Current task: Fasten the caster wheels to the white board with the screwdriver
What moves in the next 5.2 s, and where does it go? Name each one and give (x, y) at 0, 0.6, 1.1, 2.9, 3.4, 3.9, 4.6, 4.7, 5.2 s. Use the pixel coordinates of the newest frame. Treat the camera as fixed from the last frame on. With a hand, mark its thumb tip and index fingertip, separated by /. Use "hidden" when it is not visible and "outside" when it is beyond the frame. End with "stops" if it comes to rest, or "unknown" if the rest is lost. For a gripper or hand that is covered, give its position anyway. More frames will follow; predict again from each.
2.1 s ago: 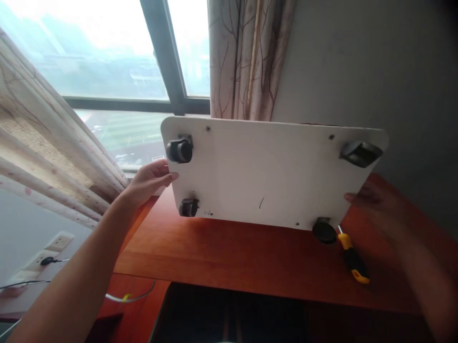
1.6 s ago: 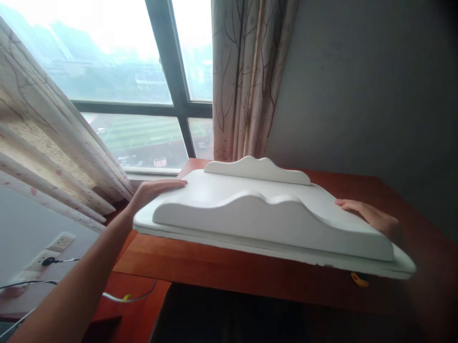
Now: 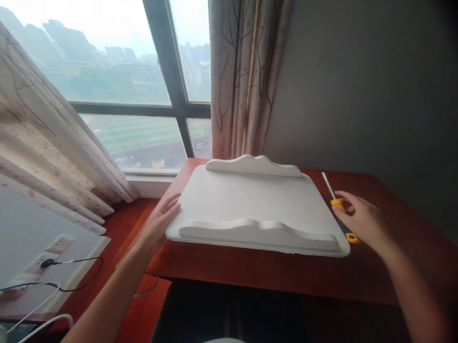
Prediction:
white board with caster wheels: (254, 201) (254, 201) (254, 201) (321, 184) (339, 186) (332, 185) (339, 186) stops
yellow and black screwdriver: (339, 207) (275, 196) (267, 195) (345, 190) stops
left hand: (183, 204)/(181, 195) (182, 205)/(182, 196) (182, 206)/(182, 197) (261, 183)/(262, 179) (282, 185)/(281, 182) (277, 198)/(278, 194) (252, 224)/(248, 239) stops
right hand: (337, 207)/(336, 195) (281, 202)/(270, 194) (272, 201)/(262, 193) (408, 207)/(391, 203) unknown

